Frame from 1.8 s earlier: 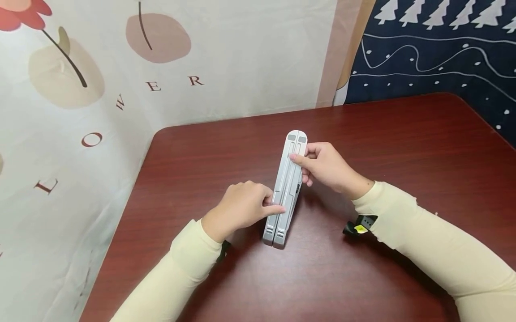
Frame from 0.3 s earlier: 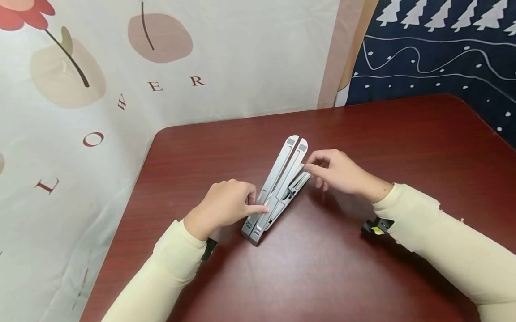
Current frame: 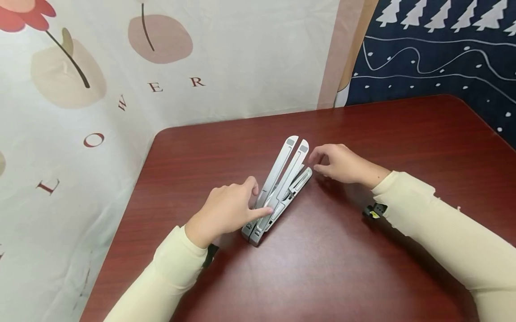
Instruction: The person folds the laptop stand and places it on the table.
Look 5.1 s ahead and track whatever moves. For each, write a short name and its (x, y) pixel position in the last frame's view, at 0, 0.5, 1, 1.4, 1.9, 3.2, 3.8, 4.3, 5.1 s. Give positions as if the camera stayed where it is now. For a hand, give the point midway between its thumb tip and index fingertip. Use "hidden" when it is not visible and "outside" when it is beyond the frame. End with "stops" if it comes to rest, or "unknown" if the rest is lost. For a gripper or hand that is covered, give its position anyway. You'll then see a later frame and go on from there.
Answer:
silver folding laptop stand: (278, 191) (279, 191) (278, 188) (280, 187) (283, 181) (292, 179) (293, 180) (294, 182) (299, 185)
left hand: (255, 206) (259, 219) (256, 220) (252, 218) (249, 208) (250, 181) (251, 175) (253, 172) (262, 167)
right hand: (306, 166) (301, 173) (298, 175) (303, 176) (312, 180) (322, 202) (321, 211) (322, 216) (321, 221)

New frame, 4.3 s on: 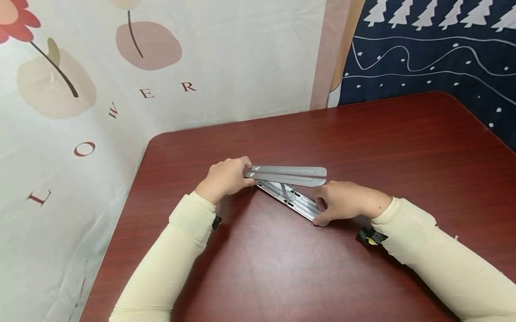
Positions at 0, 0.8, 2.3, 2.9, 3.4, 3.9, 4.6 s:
silver folding laptop stand: (286, 184) (292, 187) (300, 191) stops
left hand: (246, 175) (255, 170) (272, 164) (273, 173) (262, 173) (257, 172) (268, 183)
right hand: (314, 218) (313, 223) (313, 233) (311, 232) (308, 229) (317, 206) (309, 187)

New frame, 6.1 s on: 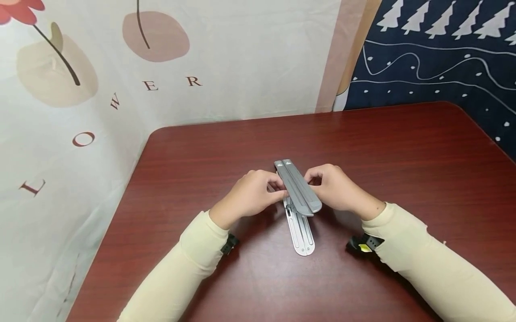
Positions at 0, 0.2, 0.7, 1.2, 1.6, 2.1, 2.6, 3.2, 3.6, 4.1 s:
left hand: (281, 196) (280, 196) (279, 194) (277, 195) (279, 194) (278, 193) (278, 189) stops

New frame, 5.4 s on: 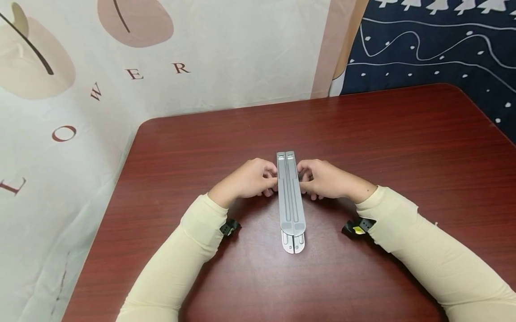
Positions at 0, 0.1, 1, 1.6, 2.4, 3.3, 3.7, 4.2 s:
silver folding laptop stand: (290, 197) (290, 198) (291, 201) (290, 203) (289, 205) stops
left hand: (272, 182) (272, 183) (272, 186) (272, 187) (269, 190) (269, 194) stops
right hand: (289, 184) (289, 184) (291, 187) (292, 189) (292, 192) stops

